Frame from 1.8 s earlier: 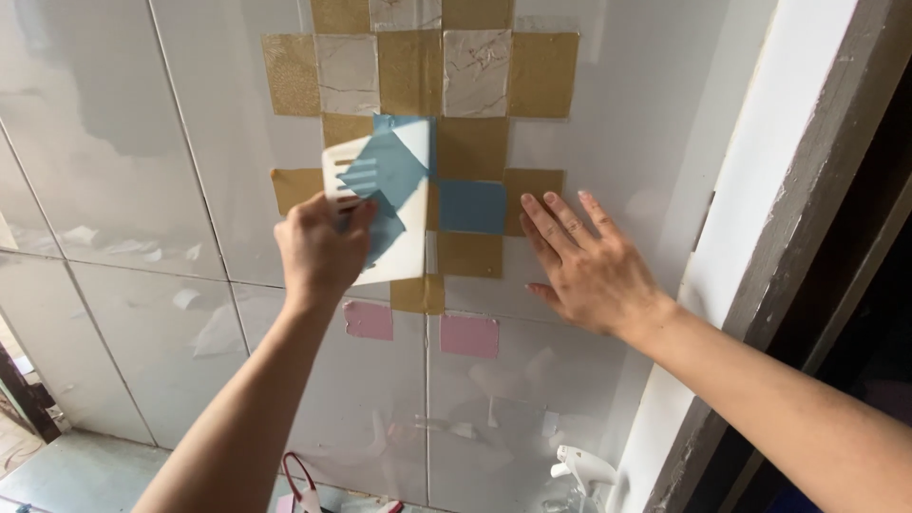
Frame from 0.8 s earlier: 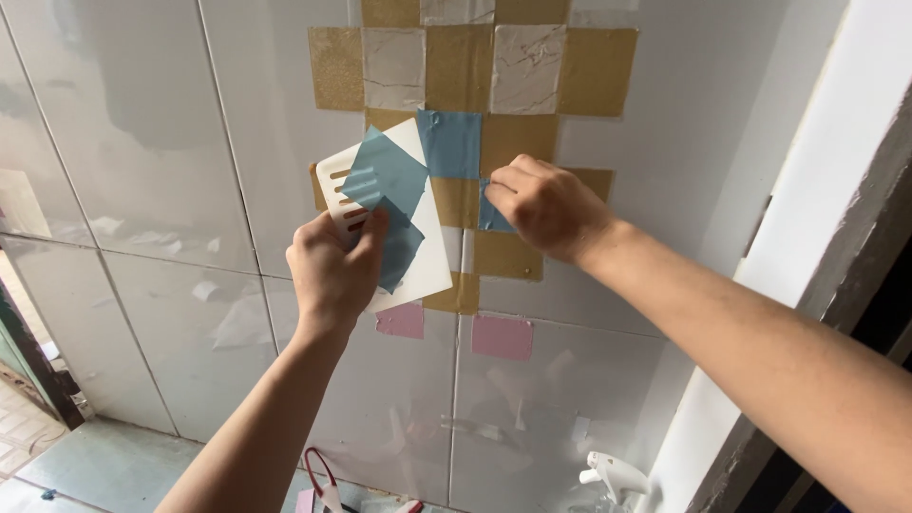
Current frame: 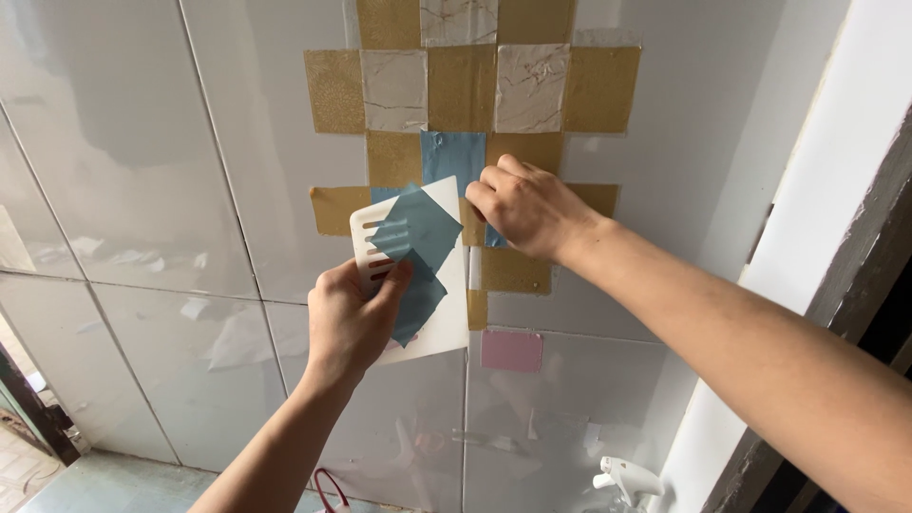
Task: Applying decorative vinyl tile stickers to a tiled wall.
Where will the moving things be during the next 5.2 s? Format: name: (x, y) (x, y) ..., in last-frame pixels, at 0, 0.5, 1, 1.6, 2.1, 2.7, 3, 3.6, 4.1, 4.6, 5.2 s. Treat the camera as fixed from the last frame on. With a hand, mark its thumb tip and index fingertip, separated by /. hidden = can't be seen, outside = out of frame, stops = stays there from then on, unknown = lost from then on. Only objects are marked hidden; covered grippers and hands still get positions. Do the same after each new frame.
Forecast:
white plastic scraper with blue scraps stuck on: (413, 271) (405, 294) (407, 286) (400, 283) (530, 249) (567, 263) (556, 257) (561, 236) (564, 237) (551, 232) (534, 234)
blue vinyl tile sticker: (497, 234) (510, 228) (518, 234) (524, 219) (524, 219) (514, 227) (504, 226) (503, 219) (507, 220) (496, 215) (485, 219)
left hand: (404, 264)/(404, 270) (395, 291)/(393, 293) (396, 283)/(395, 287) (394, 285)/(393, 289) (544, 325)/(515, 247) (505, 204)/(491, 213) (499, 204)/(490, 204) (494, 204)/(485, 200) (495, 212)/(488, 202) (487, 217)/(472, 193) (479, 216)/(465, 196)
right hand: (494, 196)/(487, 198) (493, 200)/(498, 207) (516, 208)/(504, 218) (526, 204)/(484, 186) (518, 382)/(544, 250) (568, 225)/(577, 194) (553, 223)/(559, 220) (563, 224)/(567, 203) (557, 235)/(563, 228) (549, 234)/(550, 230) (537, 239)/(537, 238)

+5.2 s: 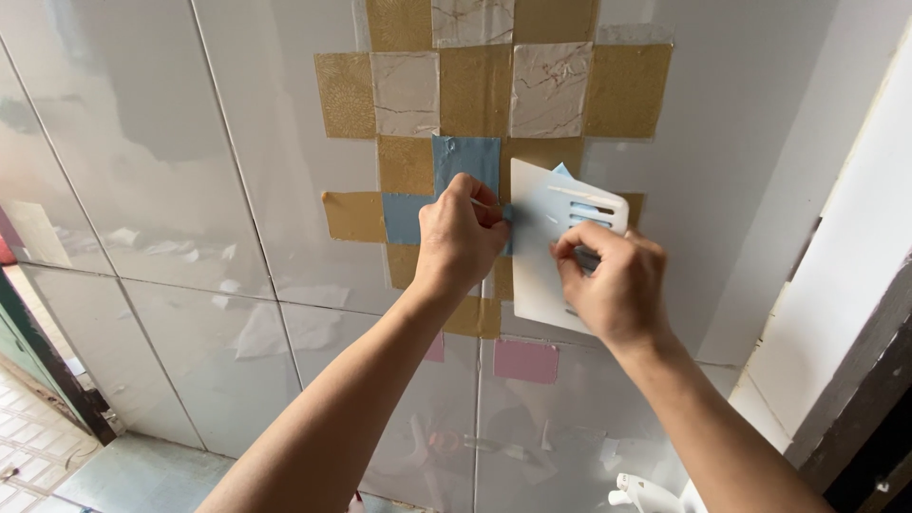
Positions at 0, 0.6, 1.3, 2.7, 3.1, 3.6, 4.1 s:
white plastic scraper with blue scraps stuck on: (561, 247) (572, 252) (567, 257) (554, 241) (641, 283) (567, 333) (553, 263)
blue vinyl tile sticker: (509, 231) (512, 231) (508, 236) (553, 247) stops
left hand: (503, 224)/(490, 203) (500, 224)/(487, 199) (497, 221)/(486, 207) (470, 218)/(463, 200) (490, 228)/(480, 179) (514, 344)/(537, 319) (531, 301)/(528, 256)
right hand: (565, 252)/(565, 252) (568, 250)/(575, 256) (560, 249)/(570, 255) (556, 235)/(558, 242) (638, 295)/(641, 290) (611, 347)/(610, 311) (577, 302)/(557, 275)

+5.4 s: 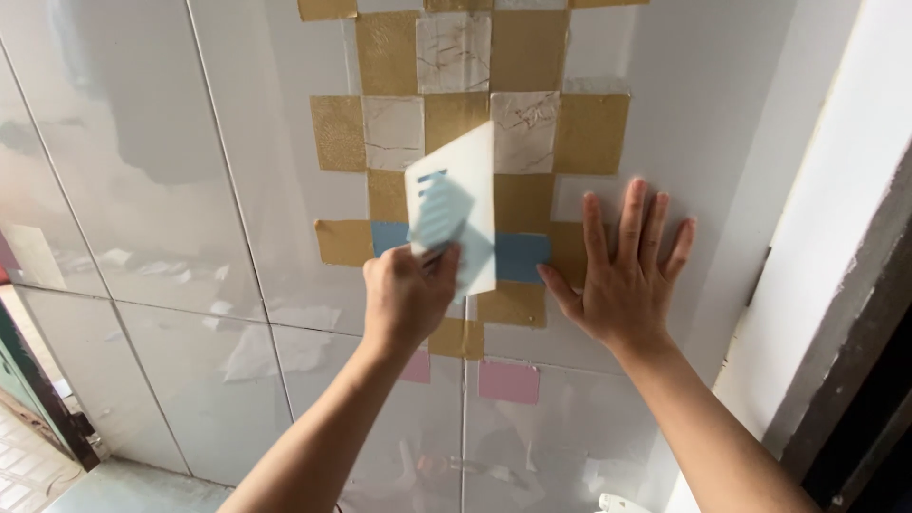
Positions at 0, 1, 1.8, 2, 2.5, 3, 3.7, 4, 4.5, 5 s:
white plastic scraper with blue scraps stuck on: (453, 214) (525, 290) (525, 315) (533, 290) (527, 299) (526, 294) (514, 300) (522, 295) (521, 304) (511, 309)
left hand: (457, 246)/(451, 257) (504, 308)/(516, 264) (511, 328)/(523, 286) (515, 311)/(528, 268) (512, 324)/(523, 278) (510, 312)/(521, 268) (498, 313)/(507, 267) (508, 313)/(515, 270) (500, 319)/(509, 272) (496, 323)/(508, 273)
right hand: (543, 272)/(593, 197) (565, 310)/(584, 258) (569, 310)/(546, 299) (579, 289)/(556, 277) (573, 296)/(550, 286) (568, 293)/(546, 282) (560, 298)/(538, 289) (567, 296)/(541, 283) (566, 304)/(541, 291) (559, 307)/(533, 295)

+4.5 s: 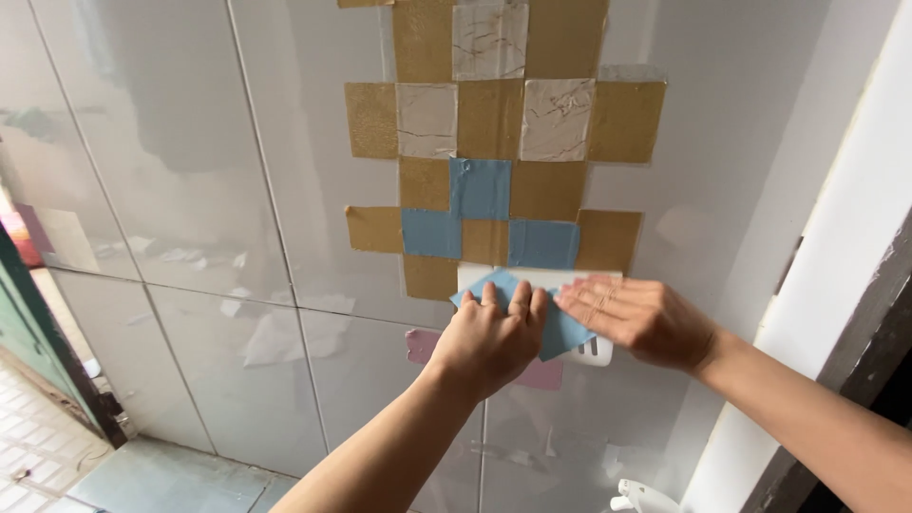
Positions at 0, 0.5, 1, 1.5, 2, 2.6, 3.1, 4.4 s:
white plastic scraper with blue scraps stuck on: (542, 311) (532, 315) (537, 317) (544, 302) (568, 285) (476, 223) (541, 303) (542, 300)
left hand: (520, 325)/(529, 279) (516, 329)/(528, 280) (525, 333)/(535, 286) (523, 322)/(534, 276) (518, 309)/(531, 281) (481, 259)/(468, 275) (531, 330)/(546, 285) (533, 320)/(544, 278)
right hand: (586, 311)/(562, 298) (579, 313)/(554, 301) (586, 320)/(564, 310) (591, 306)/(567, 294) (614, 270)/(610, 227) (579, 266)/(663, 154) (584, 311)/(552, 291) (583, 314)/(556, 289)

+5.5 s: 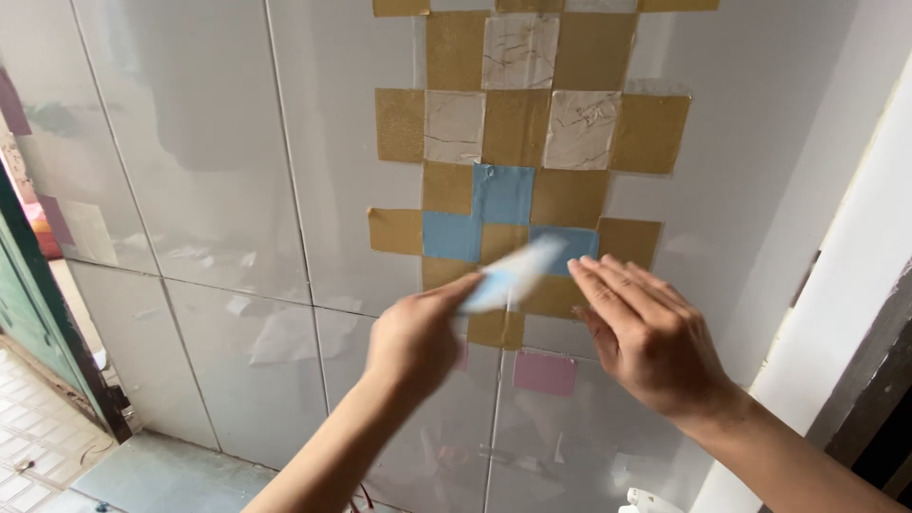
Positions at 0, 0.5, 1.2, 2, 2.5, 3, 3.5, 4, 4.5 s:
white plastic scraper with blue scraps stuck on: (510, 278) (549, 257) (549, 269) (563, 285) (559, 281) (564, 264) (583, 260) (579, 263) (582, 282)
left hand: (452, 322)/(474, 286) (535, 279)/(523, 292) (533, 293)/(559, 253) (552, 313)/(570, 279) (547, 302)/(565, 270) (556, 288)/(579, 255) (548, 286)/(589, 261) (524, 300)/(575, 273) (530, 310)/(582, 282)
right hand: (590, 313)/(577, 265) (613, 301)/(654, 238) (591, 310)/(601, 247) (605, 306)/(584, 279) (599, 298)/(579, 276) (605, 285)/(586, 261) (613, 284)/(592, 257) (599, 289)/(578, 267) (609, 304)/(586, 282)

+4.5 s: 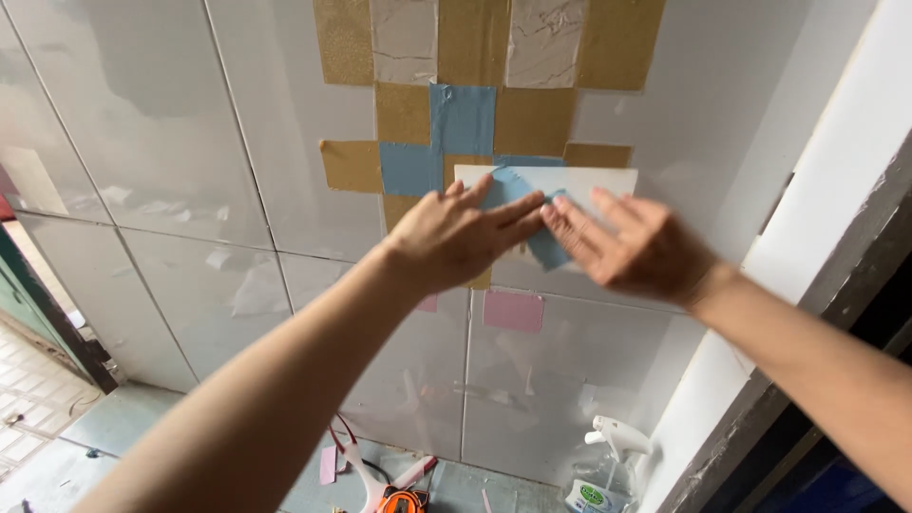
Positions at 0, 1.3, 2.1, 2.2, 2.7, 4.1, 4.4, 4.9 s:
white plastic scraper with blue scraps stuck on: (544, 208) outside outside outside outside stops
white sticker backing paper: hidden outside outside outside outside outside outside (418, 502)
left hand: (495, 241)/(548, 209) (400, 498)/(400, 476) outside outside outside/(407, 501) outside (352, 509)/outside (321, 503)/(337, 501)
right hand: (574, 231)/(551, 209) (485, 462)/(465, 451) outside outside outside/(466, 508) outside outside (436, 506)/(429, 498)

